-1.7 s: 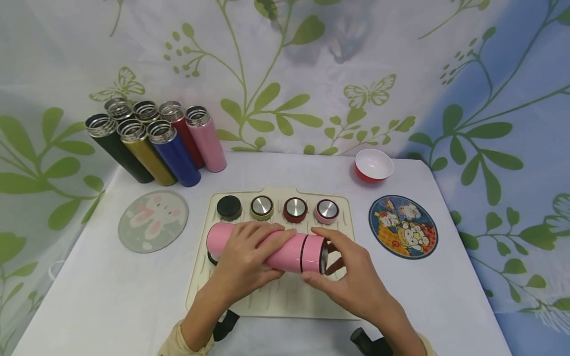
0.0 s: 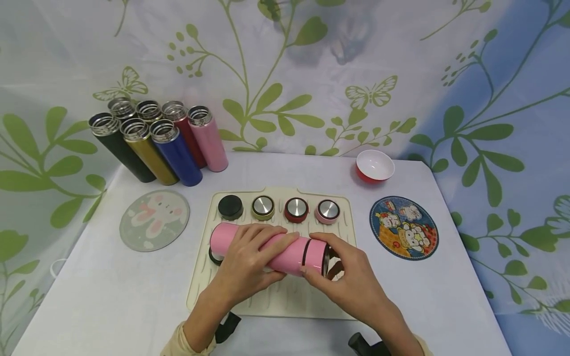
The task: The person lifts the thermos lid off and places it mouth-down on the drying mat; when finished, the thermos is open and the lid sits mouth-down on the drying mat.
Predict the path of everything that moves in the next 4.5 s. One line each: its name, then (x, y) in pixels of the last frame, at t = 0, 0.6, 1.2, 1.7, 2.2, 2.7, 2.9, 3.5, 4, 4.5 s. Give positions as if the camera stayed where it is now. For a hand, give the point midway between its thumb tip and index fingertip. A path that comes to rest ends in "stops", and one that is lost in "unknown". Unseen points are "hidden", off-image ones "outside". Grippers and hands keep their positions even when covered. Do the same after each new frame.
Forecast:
pink thermos body: (258, 247) (254, 247) (254, 247) (259, 248) (230, 212) (214, 179) (209, 169) (208, 155) (205, 155) (203, 156)
pink thermos lid with steel top: (317, 257) (312, 255) (313, 257) (327, 253) (331, 261) (329, 254) stops
left hand: (296, 255) (293, 253) (292, 253) (285, 250) (242, 212) (221, 177) (214, 165) (208, 147) (206, 147) (200, 149)
right hand: (307, 255) (308, 256) (308, 256) (323, 262) (332, 263) (329, 255) (326, 254) (330, 253) (344, 260) (343, 261)

